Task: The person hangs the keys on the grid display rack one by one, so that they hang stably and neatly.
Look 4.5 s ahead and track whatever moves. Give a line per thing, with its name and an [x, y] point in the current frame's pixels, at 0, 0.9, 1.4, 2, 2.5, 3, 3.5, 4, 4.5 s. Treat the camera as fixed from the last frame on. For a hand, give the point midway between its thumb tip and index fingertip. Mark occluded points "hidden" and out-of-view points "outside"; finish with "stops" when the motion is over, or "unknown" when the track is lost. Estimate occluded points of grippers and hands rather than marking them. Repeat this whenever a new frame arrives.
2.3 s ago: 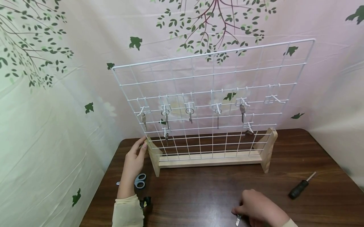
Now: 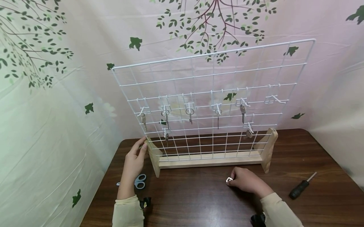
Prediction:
silver key on a ring: [229, 181] [230, 178] [229, 181] [227, 181] [227, 172] [240, 154] [276, 131] [280, 118] [275, 120]
right hand: [234, 184] [228, 178] [223, 175] [224, 174] [227, 168] [245, 152] [285, 125] [290, 111] [284, 111]

